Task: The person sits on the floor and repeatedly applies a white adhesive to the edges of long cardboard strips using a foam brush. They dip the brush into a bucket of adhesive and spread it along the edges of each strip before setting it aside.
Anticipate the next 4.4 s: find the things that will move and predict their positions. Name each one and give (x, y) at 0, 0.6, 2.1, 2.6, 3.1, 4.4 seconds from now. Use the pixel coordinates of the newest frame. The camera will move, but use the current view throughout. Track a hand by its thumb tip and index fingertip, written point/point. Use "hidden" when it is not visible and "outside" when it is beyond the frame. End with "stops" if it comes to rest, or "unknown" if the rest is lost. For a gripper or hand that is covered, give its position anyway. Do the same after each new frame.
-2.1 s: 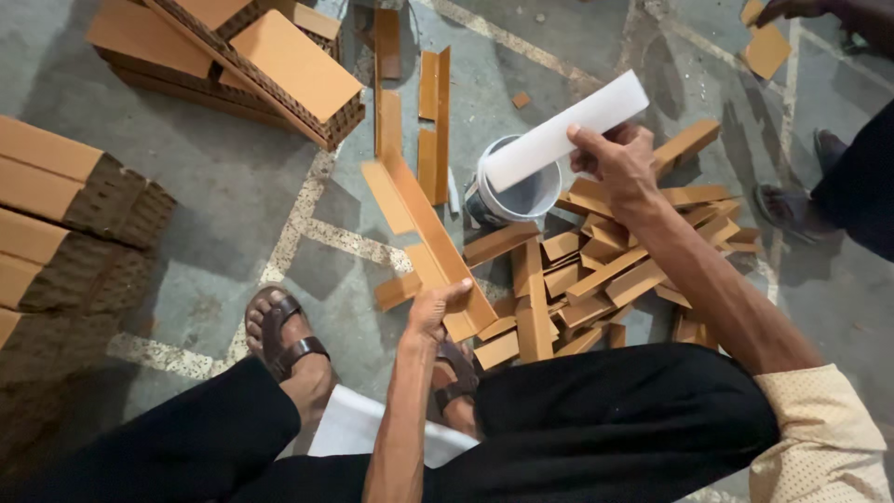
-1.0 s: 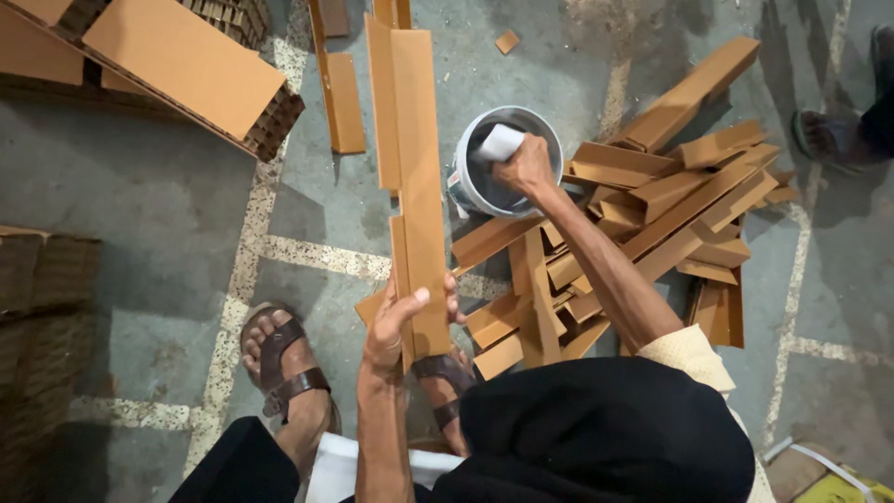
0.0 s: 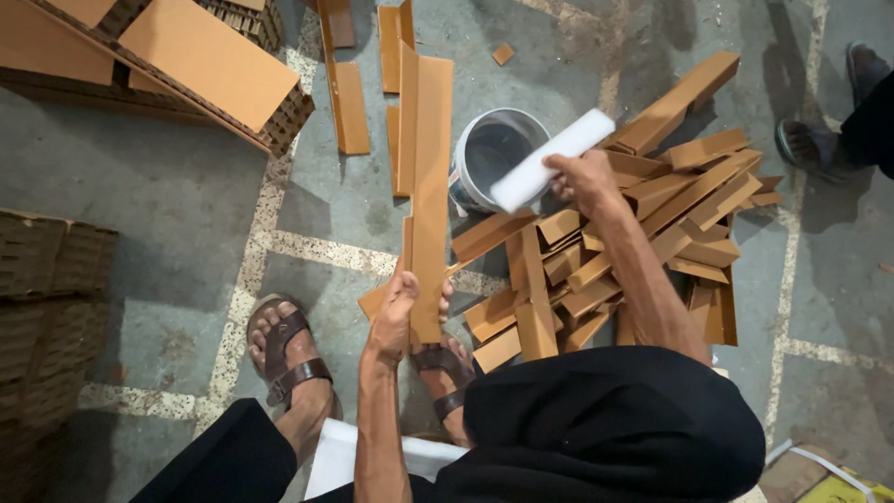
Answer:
notched cardboard angle strip: (427, 198) (478, 200) (520, 193) (521, 198) (517, 200) (494, 192)
white foam applicator strip: (553, 159) (612, 58) (686, 32) (705, 15) (690, 30) (593, 119)
left hand: (412, 275)/(427, 253) (446, 293)/(462, 242) (482, 305)/(491, 239) (478, 320)/(495, 242) (477, 316)/(493, 241) (465, 301)/(475, 231)
right hand: (549, 161)/(549, 163) (573, 93)/(570, 83) (637, 33)/(647, 12) (647, 25)/(657, 12) (625, 60)/(621, 52) (560, 151)/(543, 134)

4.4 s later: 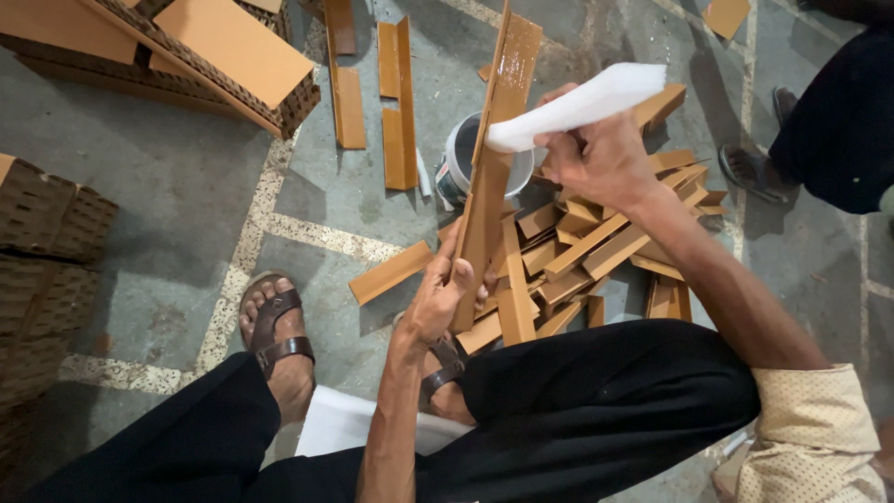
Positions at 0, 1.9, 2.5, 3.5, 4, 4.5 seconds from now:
notched cardboard angle strip: (492, 170) (380, 163) (397, 169) (366, 160) (439, 175) (398, 156)
white foam applicator strip: (578, 108) (436, 188) (460, 213) (493, 200) (515, 136) (473, 243)
left hand: (466, 262)/(471, 212) (391, 257)/(391, 260) (386, 226)/(415, 207) (376, 225)/(393, 202) (429, 240)/(437, 210) (399, 237)/(407, 206)
right hand: (550, 134)/(536, 120) (456, 225)/(457, 212) (455, 243)/(432, 229) (474, 239)/(441, 231) (487, 157)/(469, 143) (474, 270)/(444, 261)

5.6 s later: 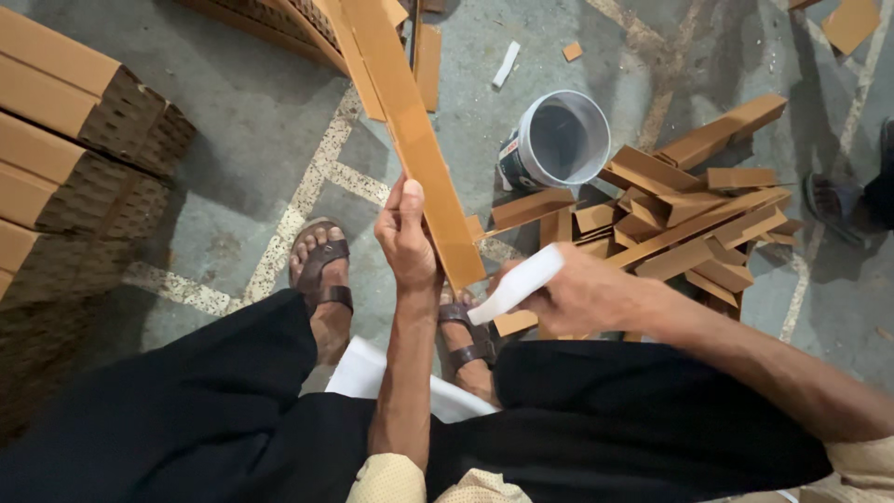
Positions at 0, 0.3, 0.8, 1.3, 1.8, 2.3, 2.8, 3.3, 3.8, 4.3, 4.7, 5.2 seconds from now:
notched cardboard angle strip: (408, 126) (404, 125) (406, 129) (396, 131) (440, 120) (555, 157) (548, 166) (563, 161) (570, 177) (558, 180) (510, 188) (385, 246)
white foam applicator strip: (517, 284) (528, 268) (574, 225) (580, 238) (563, 213) outside (685, 91) outside outside (706, 78) (778, 57) (631, 115)
left hand: (412, 186)/(425, 162) (412, 184)/(426, 161) (402, 182)/(430, 164) (386, 184)/(427, 168) (439, 195)/(448, 165) (507, 237)/(516, 191) (507, 235)/(515, 192) (513, 236)/(524, 191) (518, 243)/(528, 200) (514, 246)/(521, 203) (472, 219)/(480, 187) (350, 236)/(358, 224)
right hand: (523, 293)/(493, 283) (524, 273)/(492, 238) (542, 243)/(505, 228) (544, 269)/(510, 258) (547, 235)/(517, 217) outside (659, 115)/(642, 110) (747, 15)/(732, 17) (789, 17)/(774, 18) (661, 109)/(650, 96) (680, 125)/(674, 111) (606, 141)/(612, 130)

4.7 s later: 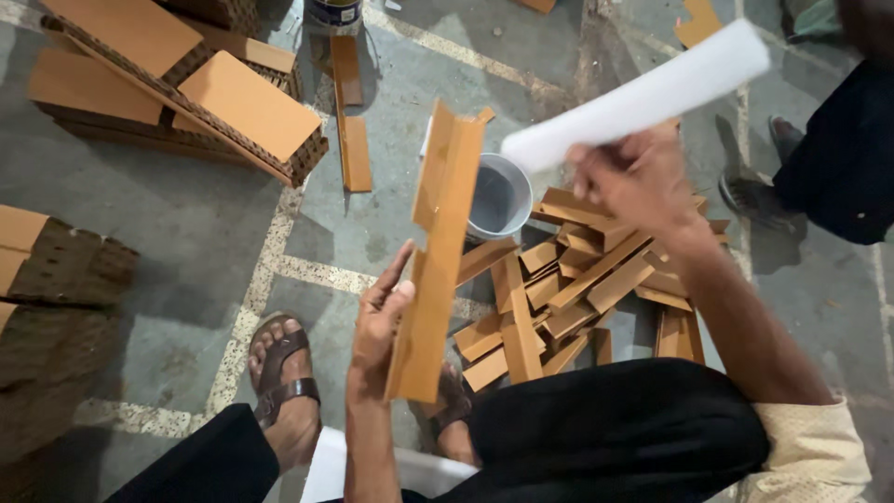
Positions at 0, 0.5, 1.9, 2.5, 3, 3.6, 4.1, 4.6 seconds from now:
notched cardboard angle strip: (440, 249) (335, 327) (296, 279) (385, 234) (388, 199) (403, 200) (399, 192) (407, 199)
white foam applicator strip: (636, 95) (543, 151) (531, 190) (509, 194) (520, 178) (450, 197) (467, 232) (483, 161)
left hand: (408, 287)/(413, 253) (296, 327)/(303, 312) (228, 309)/(210, 270) (341, 211)/(338, 189) (364, 175)/(381, 149) (364, 166)/(381, 145) (362, 165)/(373, 147) (377, 173)/(381, 156)
right hand: (573, 165)/(565, 153) (527, 179)/(531, 167) (529, 196)/(529, 200) (501, 208)/(494, 204) (495, 193)/(495, 180) (437, 192)/(435, 172) (445, 238)/(446, 222) (477, 169)/(469, 179)

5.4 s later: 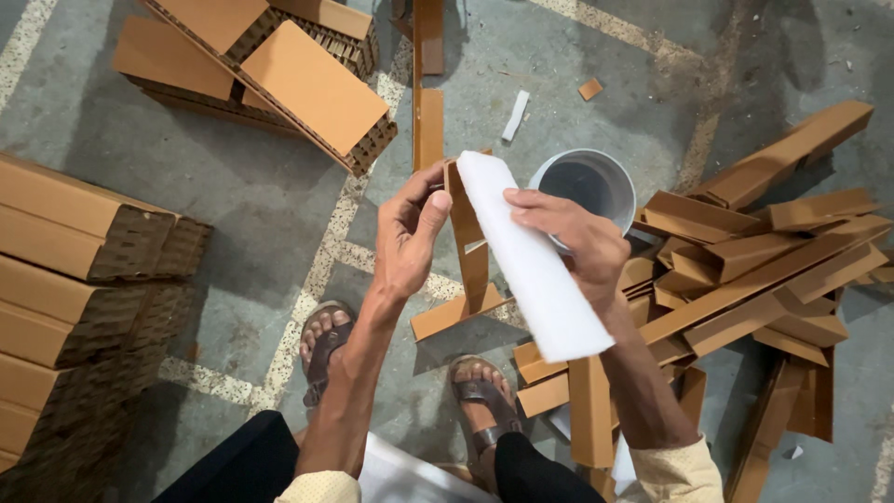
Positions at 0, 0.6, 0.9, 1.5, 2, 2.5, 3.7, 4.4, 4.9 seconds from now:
notched cardboard angle strip: (468, 235) (474, 233) (480, 232) (476, 229) (474, 230) (484, 208) (468, 220) (451, 247) (453, 254)
white foam applicator strip: (531, 256) (573, 280) (573, 240) (574, 239) (574, 240) (534, 264) (570, 215) (459, 143) (467, 165)
left hand: (445, 197)/(457, 166) (452, 194)/(463, 166) (461, 199)/(470, 170) (455, 200)/(463, 169) (451, 193)/(460, 165) (457, 208)/(469, 202) (444, 238)/(471, 238) (433, 274)/(454, 277) (437, 276)/(454, 287)
right hand: (502, 252)/(519, 213) (528, 282)/(530, 240) (528, 216)/(535, 202) (529, 217)/(539, 210) (519, 215)/(530, 205) (496, 255)/(506, 248) (526, 213)/(537, 199) (465, 167)/(464, 154) (469, 194)/(468, 187)

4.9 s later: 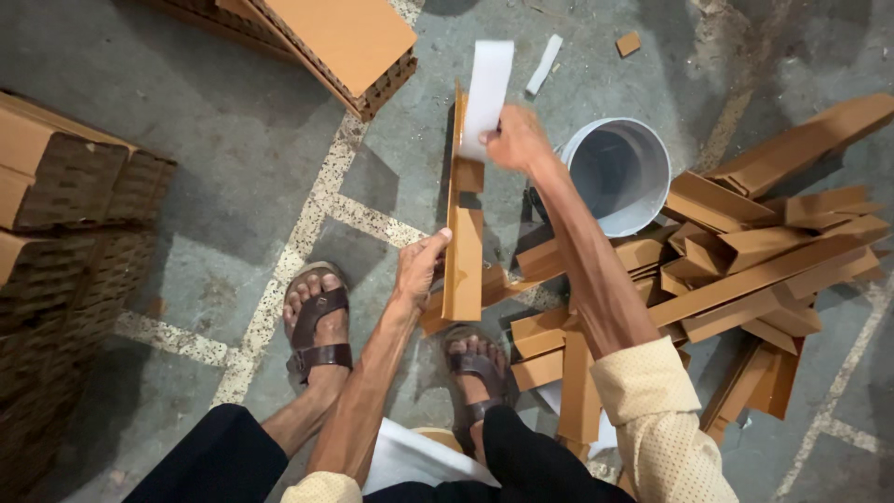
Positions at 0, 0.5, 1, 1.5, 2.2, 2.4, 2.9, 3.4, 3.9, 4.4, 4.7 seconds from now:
notched cardboard angle strip: (462, 207) (463, 200) (462, 201) (465, 199) (462, 192) (467, 186) stops
white foam applicator strip: (486, 98) (520, 94) (488, 128) (492, 109) (651, 130) (607, 131) (692, 119) (605, 163) (500, 210) (531, 155) (514, 163)
right hand: (485, 134)/(484, 125) (504, 138)/(500, 124) (487, 164)/(482, 152) (491, 140)/(489, 121) (611, 157)/(621, 140) (592, 153)/(593, 135) (655, 153)/(655, 153) (587, 198)/(582, 194) (500, 214)/(487, 193) (503, 178)/(504, 166) (500, 194)/(502, 185)

